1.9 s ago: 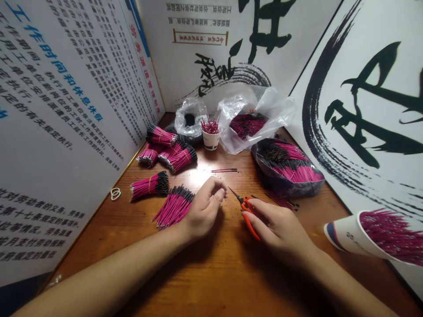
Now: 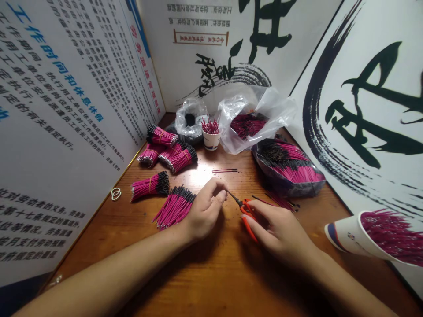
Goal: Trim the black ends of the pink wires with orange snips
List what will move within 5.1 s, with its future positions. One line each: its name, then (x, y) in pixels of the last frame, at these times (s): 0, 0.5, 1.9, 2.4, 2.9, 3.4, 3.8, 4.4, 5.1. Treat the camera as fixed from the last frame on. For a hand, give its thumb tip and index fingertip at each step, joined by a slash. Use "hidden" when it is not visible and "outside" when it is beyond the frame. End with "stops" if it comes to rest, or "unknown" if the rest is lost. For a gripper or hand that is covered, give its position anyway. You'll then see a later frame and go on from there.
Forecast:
orange-handled snips: (245, 209) (244, 207) (245, 208) (254, 199) (251, 209) (247, 217) (248, 223) (240, 212) (237, 216)
pink wire with black end: hidden hidden hidden hidden hidden hidden (237, 221) (215, 202) (216, 203)
left hand: (227, 191)/(229, 195) (227, 190)/(228, 195) (225, 190)/(228, 194) (225, 193)/(225, 198) (184, 196)/(179, 203) (221, 217)/(222, 218) (244, 218)/(238, 220) (215, 200)/(218, 203) (216, 201)/(218, 204)
right hand: (244, 217)/(242, 216) (245, 215)/(242, 213) (246, 215)/(242, 213) (253, 207)/(251, 207) (259, 216)/(261, 218) (248, 225)/(248, 228) (244, 229)/(244, 231) (243, 223)/(239, 214) (241, 227)/(237, 219)

